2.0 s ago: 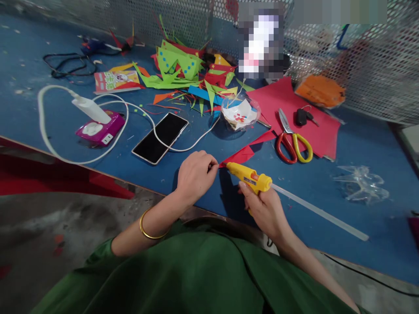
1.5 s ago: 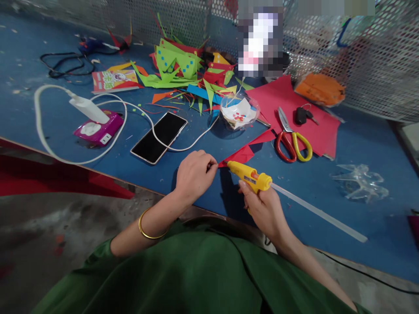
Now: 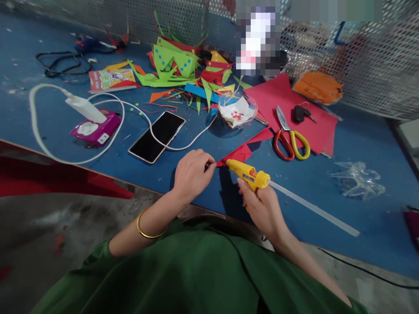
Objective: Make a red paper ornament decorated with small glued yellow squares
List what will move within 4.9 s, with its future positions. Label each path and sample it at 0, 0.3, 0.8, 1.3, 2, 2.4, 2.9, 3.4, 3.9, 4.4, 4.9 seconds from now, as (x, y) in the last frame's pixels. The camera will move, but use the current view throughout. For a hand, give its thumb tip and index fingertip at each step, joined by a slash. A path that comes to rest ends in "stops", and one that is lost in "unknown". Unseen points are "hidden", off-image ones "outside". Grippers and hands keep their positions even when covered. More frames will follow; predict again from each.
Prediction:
yellow hot glue gun: (250, 174) (248, 175) (248, 175) (259, 175) (353, 195) (386, 174) (368, 176) (388, 183) stops
folded red paper ornament: (243, 151) (242, 151) (242, 150) (242, 149) (246, 149) (246, 149) (246, 149) (248, 148) (239, 155) (237, 160) (254, 159)
left hand: (212, 163)/(213, 168) (212, 163)/(213, 167) (211, 163)/(213, 167) (211, 162)/(213, 167) (221, 173)/(219, 168) (229, 175)/(225, 158) (225, 163)/(221, 152) (241, 175)/(239, 153) (250, 144)/(246, 147) (251, 157)/(246, 157) (263, 151)/(261, 156)
right hand: (237, 178)/(238, 193) (237, 180)/(238, 195) (237, 179)/(236, 192) (246, 176)/(242, 195) (339, 191)/(315, 201) (378, 181)/(384, 183) (365, 187)/(379, 186) (307, 207)/(311, 186) (274, 194)/(268, 182) (297, 150)/(290, 144) (295, 164)/(295, 152)

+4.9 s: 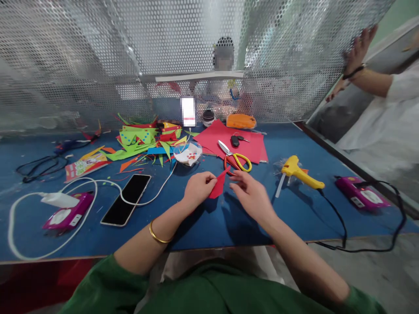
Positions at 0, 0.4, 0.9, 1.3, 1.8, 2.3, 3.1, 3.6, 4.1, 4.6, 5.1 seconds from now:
yellow hot glue gun: (297, 171) (296, 169) (302, 161) (256, 158) (247, 166) (248, 166) (246, 167) (248, 164) (248, 165) (250, 163) (254, 161)
folded red paper ornament: (215, 188) (212, 188) (210, 182) (213, 170) stops
left hand: (216, 179)/(218, 184) (212, 178)/(216, 180) (211, 172)/(217, 172) (220, 156)/(223, 156) (218, 154)/(221, 154) (220, 156)/(223, 157) stops
right hand: (233, 183)/(233, 174) (304, 182)/(299, 174) (287, 169)/(294, 167) (241, 162)/(239, 162) (238, 171)/(239, 171) (238, 170)/(238, 171) (236, 171)/(240, 173) (238, 168)/(240, 170) (239, 169)/(239, 170) (240, 168)/(242, 169) (242, 166)/(246, 168)

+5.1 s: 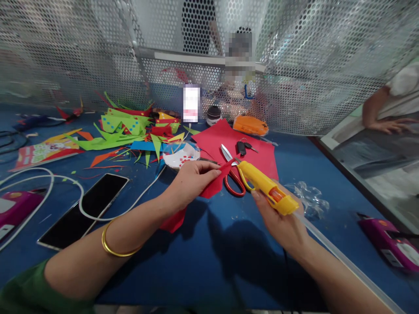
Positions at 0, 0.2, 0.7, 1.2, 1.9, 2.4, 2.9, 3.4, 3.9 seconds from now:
yellow hot glue gun: (269, 188) (283, 182) (311, 179) (312, 188) (317, 200) stops
folded red paper ornament: (209, 189) (208, 187) (206, 192) (210, 198) (215, 205) (217, 209) (216, 211) (219, 209) (219, 199)
left hand: (224, 171)/(224, 174) (223, 170)/(224, 172) (230, 171)/(226, 174) (229, 177)/(227, 185) (228, 202)/(226, 201) (222, 206)/(223, 204) (219, 208)/(217, 211) (221, 205)/(220, 207) (207, 190)/(206, 198)
right hand: (251, 191)/(254, 194) (262, 184)/(265, 190) (302, 185)/(313, 191) (305, 191)/(312, 185) (248, 198)/(238, 197) (242, 209)/(236, 210) (242, 207)/(242, 214) (238, 200)/(229, 198) (242, 198)/(236, 201)

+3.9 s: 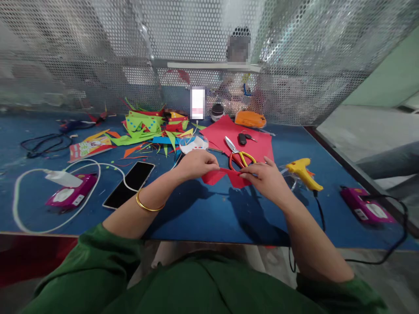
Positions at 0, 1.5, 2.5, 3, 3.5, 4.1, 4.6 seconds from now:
folded red paper ornament: (225, 175) (242, 154) (226, 160) stops
pointed yellow paper scrap: (177, 115) (177, 115) (177, 115) (177, 115) (174, 116) (168, 119) (202, 158)
left hand: (216, 166)/(215, 173) (185, 158)/(182, 165) (182, 147)/(184, 152) (192, 128)/(189, 125) unknown
right hand: (242, 173)/(238, 176) (249, 156)/(248, 159) (214, 187)/(213, 191) (220, 183)/(219, 189) (220, 183)/(218, 187) (220, 182)/(218, 186) (221, 171)/(217, 171)

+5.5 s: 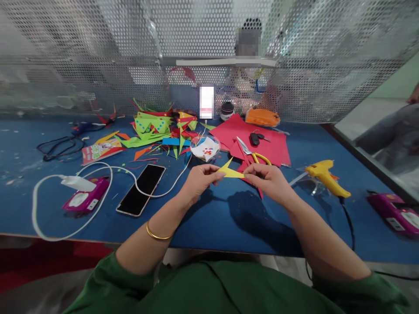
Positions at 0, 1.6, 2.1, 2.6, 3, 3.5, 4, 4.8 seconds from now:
scissors with red and yellow handles: (251, 154) (267, 146) (249, 162) (254, 164) (250, 178) (246, 180) (245, 180) (189, 160)
pointed yellow paper scrap: (229, 172) (213, 161) (222, 164) (220, 162) (204, 153) (212, 158) (212, 158) (154, 143)
left hand: (227, 173)/(224, 174) (216, 165)/(216, 169) (223, 170)/(223, 177) (222, 167)/(219, 173) (208, 157)/(207, 164) (214, 162)/(212, 168) (214, 162)/(211, 168) (159, 141)/(159, 148)
right hand: (244, 175)/(244, 180) (264, 150)/(267, 140) (234, 164)/(243, 161) (246, 162)/(245, 157) (246, 187)/(237, 177) (237, 183)/(233, 178) (234, 184)/(231, 179) (172, 162)/(185, 165)

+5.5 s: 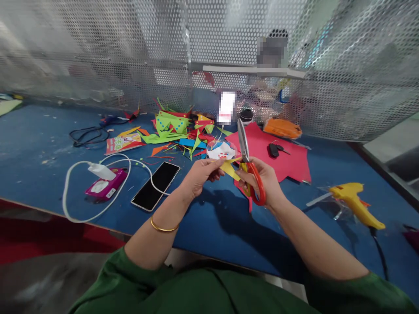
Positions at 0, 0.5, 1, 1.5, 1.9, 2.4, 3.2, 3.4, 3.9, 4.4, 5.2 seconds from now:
scissors with red and yellow handles: (249, 167) (253, 165) (257, 184) (250, 184) (233, 168) (242, 164) (253, 181) (256, 181) (264, 175) (256, 200) (255, 201)
pointed yellow paper scrap: (228, 167) (220, 160) (222, 171) (218, 170) (202, 157) (217, 167) (240, 181) (242, 181) (242, 169) (219, 154) (225, 157)
left hand: (228, 160)/(223, 170) (221, 157)/(218, 160) (225, 165)/(225, 168) (221, 163)/(222, 163) (208, 152)/(206, 153) (217, 161)/(216, 159) (236, 176)/(233, 176) (243, 180)/(237, 179) (245, 182)/(239, 182) (225, 163)/(221, 165) (231, 169)/(228, 169)
right hand: (233, 172)/(238, 162) (238, 168)/(242, 161) (245, 190)/(243, 181) (238, 191)/(237, 185) (221, 176)/(227, 178) (226, 167)/(228, 158) (239, 187)/(244, 173) (242, 185)/(246, 173) (251, 179)/(253, 169) (245, 207)/(244, 193) (247, 206)/(240, 197)

